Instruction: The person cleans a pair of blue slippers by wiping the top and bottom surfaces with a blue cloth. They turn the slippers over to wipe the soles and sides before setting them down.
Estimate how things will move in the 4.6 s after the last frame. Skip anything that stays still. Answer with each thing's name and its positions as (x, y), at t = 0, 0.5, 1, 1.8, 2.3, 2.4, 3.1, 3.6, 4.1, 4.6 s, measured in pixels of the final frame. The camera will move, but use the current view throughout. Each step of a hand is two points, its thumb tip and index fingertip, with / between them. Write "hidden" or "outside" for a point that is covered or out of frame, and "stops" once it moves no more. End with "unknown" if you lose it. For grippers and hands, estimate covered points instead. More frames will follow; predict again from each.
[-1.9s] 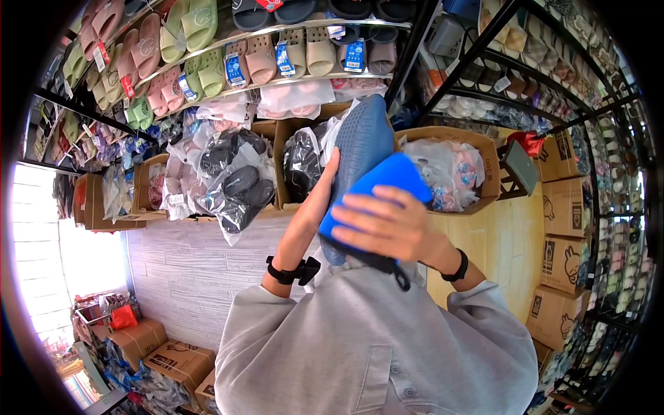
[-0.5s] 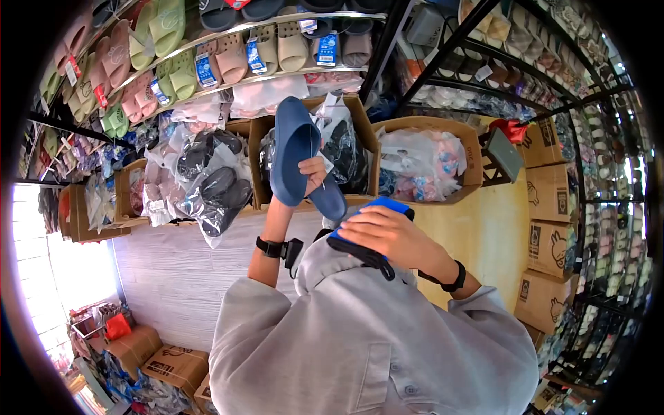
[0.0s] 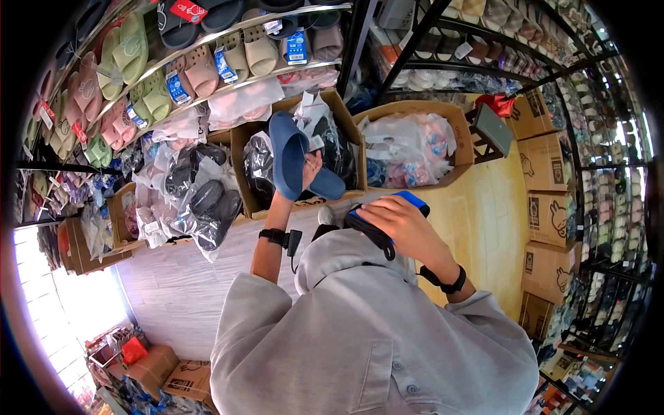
pair of blue slippers: (295, 159) (287, 173) (293, 160) (306, 163) (312, 165) (315, 162) (348, 151) (334, 109) (313, 105) (324, 132)
blue cloth with black trim: (387, 216) (376, 212) (377, 209) (382, 213) (368, 201) (378, 176) (389, 138) (369, 153) (348, 151) (349, 151)
left hand: (291, 148)/(307, 142) (279, 168)/(295, 161) (290, 159)/(305, 155) (284, 159)/(311, 160) (289, 159)/(307, 174) (294, 152)/(314, 171) (326, 129)/(349, 150) (300, 102)/(315, 117) (273, 102)/(296, 110) (290, 136)/(314, 142)
right hand: (382, 232)/(359, 209) (373, 230)/(347, 205) (373, 225)/(349, 201) (384, 225)/(363, 202) (362, 204)/(357, 187) (369, 177)/(369, 158) (368, 154)/(370, 127) (357, 177)/(339, 166) (341, 181)/(319, 173) (331, 186)/(318, 166)

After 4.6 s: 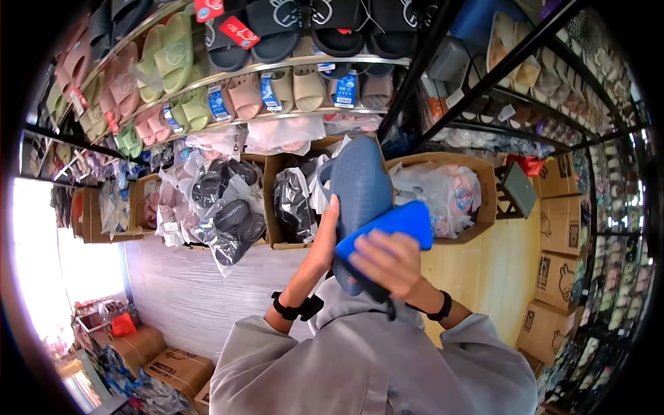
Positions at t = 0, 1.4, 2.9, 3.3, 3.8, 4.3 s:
pair of blue slippers: (361, 195) (507, 254) (529, 223) (533, 231) (521, 228) (515, 220)
blue cloth with black trim: (384, 241) (551, 297) (559, 260) (556, 264) (550, 260) (546, 254)
left hand: (328, 196)/(349, 200) (508, 240)/(505, 257) (533, 206)/(528, 228) (536, 219)/(527, 235) (529, 211)/(520, 233) (520, 201)/(515, 227)
right hand: (361, 267)/(354, 251) (536, 307)/(548, 295) (547, 258)/(560, 244) (544, 260)/(559, 247) (536, 256)/(554, 248) (532, 247)/(545, 236)

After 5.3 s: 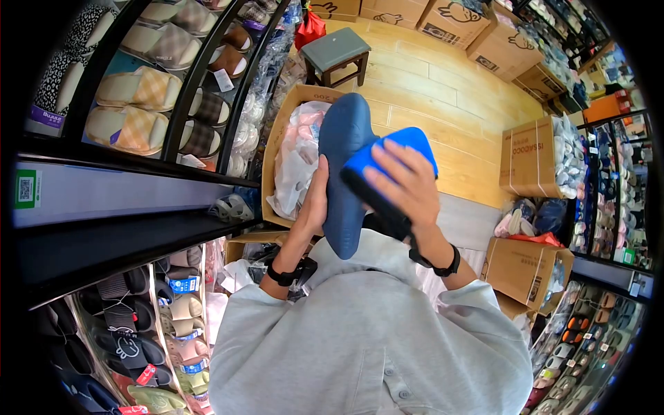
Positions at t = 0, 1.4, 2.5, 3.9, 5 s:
pair of blue slippers: (341, 166) (345, 151) (344, 153) (488, 267) (543, 300)
blue cloth with black trim: (388, 174) (355, 218) (353, 224) (514, 322) (550, 325)
left hand: (316, 152)/(350, 153) (311, 147)/(348, 152) (316, 151)/(351, 153) (490, 261)/(472, 263) (551, 290)/(537, 303)
right hand: (373, 192)/(361, 171) (345, 237)/(319, 230) (343, 246)/(319, 239) (499, 328)/(509, 320) (546, 324)/(554, 316)

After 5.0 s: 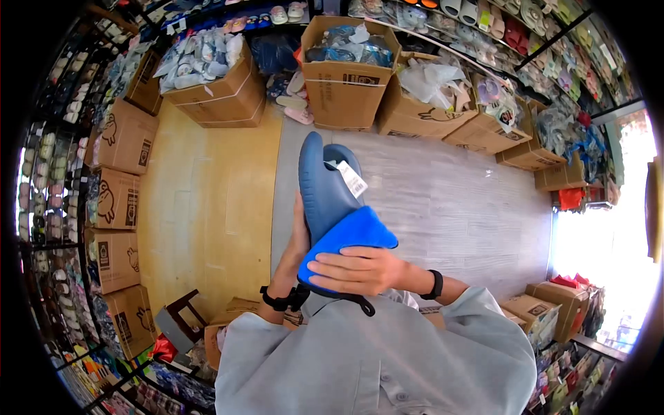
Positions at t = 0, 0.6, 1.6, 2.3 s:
pair of blue slippers: (328, 190) (375, 102) (435, 40) (497, 52)
blue cloth with black trim: (348, 249) (407, 122) (479, 41) (516, 47)
left hand: (304, 190)/(338, 189) (366, 90)/(388, 103) (428, 27)/(438, 46) (489, 39)/(497, 57)
right hand: (341, 269)/(319, 266) (399, 142)/(383, 122) (475, 46)/(470, 33) (511, 45)/(506, 36)

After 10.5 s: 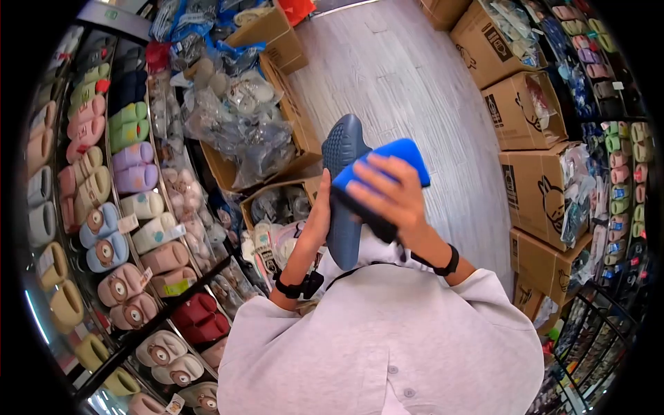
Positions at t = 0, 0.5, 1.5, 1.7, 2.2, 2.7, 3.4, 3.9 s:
pair of blue slippers: (341, 171) (403, 97) (444, 64) (427, 58) hidden hidden hidden hidden
blue cloth with black trim: (380, 184) (464, 97) (519, 29) (503, 16) (478, 6) (511, 6) (540, 13) (562, 4)
left hand: (321, 167)/(359, 175) (384, 100)/(407, 117) (456, 29)/(464, 61) (442, 25)/(455, 54) unknown
right hand: (363, 202)/(349, 186) (441, 112)/(439, 88) (502, 30)/(502, 6) (486, 18)/outside (462, 6)/outside (502, 6)/outside (534, 11)/outside (554, 1)/outside

